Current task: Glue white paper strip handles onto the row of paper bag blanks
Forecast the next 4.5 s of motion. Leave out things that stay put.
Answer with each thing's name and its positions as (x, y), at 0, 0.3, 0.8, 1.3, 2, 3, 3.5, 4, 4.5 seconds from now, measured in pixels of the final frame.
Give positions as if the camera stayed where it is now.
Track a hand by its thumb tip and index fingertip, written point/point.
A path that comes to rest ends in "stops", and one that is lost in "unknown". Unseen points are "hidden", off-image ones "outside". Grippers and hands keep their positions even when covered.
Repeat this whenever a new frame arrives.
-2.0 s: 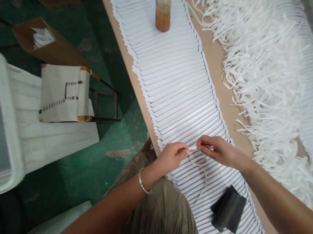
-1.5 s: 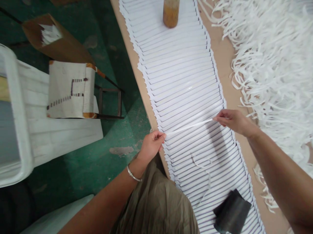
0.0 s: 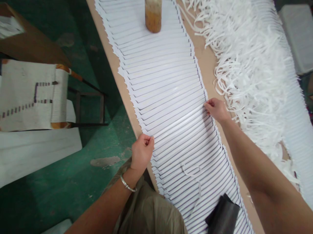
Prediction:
white paper strip: hidden hidden hidden (227, 108) (188, 148) (181, 120) (178, 117) stops
left hand: (154, 138)/(151, 142) (153, 138)/(150, 141) (156, 148)/(155, 146) (160, 153)/(161, 151) (186, 152)/(185, 152) (150, 135)/(148, 139) (150, 133)/(149, 137) stops
right hand: (204, 105)/(206, 106) (211, 103)/(211, 102) (229, 114)/(229, 113) (229, 112)/(229, 111) (193, 150)/(192, 152) (207, 108)/(207, 109) (204, 102)/(205, 104) (202, 101)/(204, 103) (203, 102)/(206, 101)

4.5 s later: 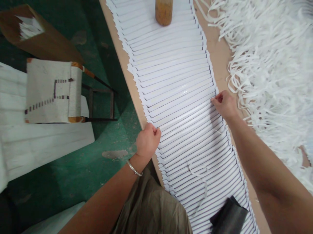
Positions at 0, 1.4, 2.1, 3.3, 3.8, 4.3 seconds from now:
white paper strip: hidden (186, 123) (186, 110) (187, 108) (187, 108) hidden
white paper strip: hidden hidden hidden hidden (223, 110) (174, 128)
left hand: (158, 130)/(155, 132) (157, 131)/(154, 135) (157, 125)/(155, 129) (155, 125)/(153, 124) (170, 129)/(170, 136) (157, 131)/(155, 138)
right hand: (214, 100)/(216, 99) (214, 114)/(217, 117) (215, 96)/(217, 98) (229, 98)/(230, 96) (221, 118)/(223, 125) (192, 127)/(192, 132)

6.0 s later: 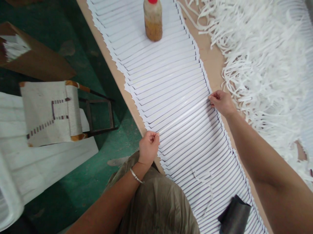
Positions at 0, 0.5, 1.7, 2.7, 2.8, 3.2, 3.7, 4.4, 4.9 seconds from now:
white paper strip: hidden hidden (193, 147) (182, 113) stops
left hand: (159, 134)/(157, 138) (158, 134)/(157, 138) (189, 146)/(191, 149) (154, 129)/(153, 133) (154, 129)/(154, 133) (155, 129)/(154, 132) (154, 130)/(154, 133) (153, 129)/(152, 130) (157, 135)/(159, 133)
right hand: (208, 97)/(211, 98) (208, 98)/(210, 99) (196, 147)/(197, 150) (209, 98)/(212, 100) (209, 97)/(211, 99) (207, 94)/(209, 96) (205, 94)/(208, 96) (213, 92)/(216, 90) (223, 95)/(223, 96)

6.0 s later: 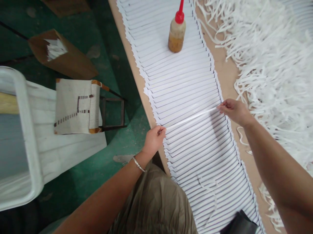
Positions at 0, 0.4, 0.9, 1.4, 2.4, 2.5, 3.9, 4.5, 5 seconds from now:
white paper strip: hidden hidden hidden hidden (238, 97) (222, 127) (184, 126) (190, 110) (190, 107)
left hand: (165, 130)/(166, 134) (166, 128)/(165, 131) (165, 127)/(164, 130) (165, 127)/(163, 130) (175, 134)/(176, 132) (189, 138)/(194, 132) (165, 133)/(165, 137) (163, 123)/(162, 126) (162, 121)/(162, 124)
right hand: (218, 107)/(220, 109) (219, 100)/(220, 102) (217, 98)/(219, 100) (217, 99)/(219, 100) (235, 103)/(235, 105) (218, 126)/(219, 129) (205, 121)/(207, 124) (219, 98)/(220, 101) (218, 96)/(220, 96)

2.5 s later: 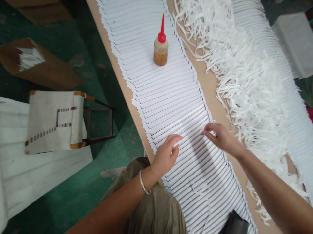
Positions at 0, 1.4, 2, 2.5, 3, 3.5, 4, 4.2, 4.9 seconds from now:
white paper strip: (206, 133) (173, 135) (178, 119) (177, 116) (176, 116) (177, 116) (177, 117) (177, 117) hidden
white paper strip: hidden hidden hidden hidden hidden hidden hidden (219, 101) (174, 136)
left hand: (179, 146)/(183, 140) (156, 143)/(155, 147) (153, 133)/(152, 136) (152, 130)/(152, 134) (152, 131)/(151, 134) (151, 130)/(151, 134) (149, 135)/(148, 133) (153, 136)/(153, 133) (157, 141)/(157, 144)
right hand: (204, 133)/(205, 135) (192, 128)/(195, 131) (203, 105)/(205, 108) (202, 103)/(204, 104) (201, 102)/(203, 104) (201, 103)/(202, 104) (218, 99)/(219, 98) (221, 105)/(221, 105) (192, 132)/(193, 135)

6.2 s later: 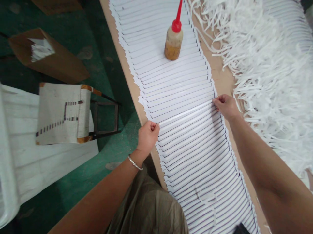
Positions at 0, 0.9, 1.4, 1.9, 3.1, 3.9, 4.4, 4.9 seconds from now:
white paper strip: hidden hidden hidden hidden (195, 146) (185, 112) (184, 110) (183, 109)
left hand: (159, 125)/(157, 129) (155, 126)/(153, 125) (156, 135)/(159, 134) (126, 135)/(130, 134) (183, 145)/(182, 152) (155, 121)/(154, 125) stops
right hand: (212, 100)/(215, 101) (230, 96)/(233, 96) (234, 117)/(233, 116) (234, 108)/(235, 107) (205, 147)/(209, 153) (214, 101)/(216, 104) (210, 97)/(213, 99) (210, 97)/(212, 99)

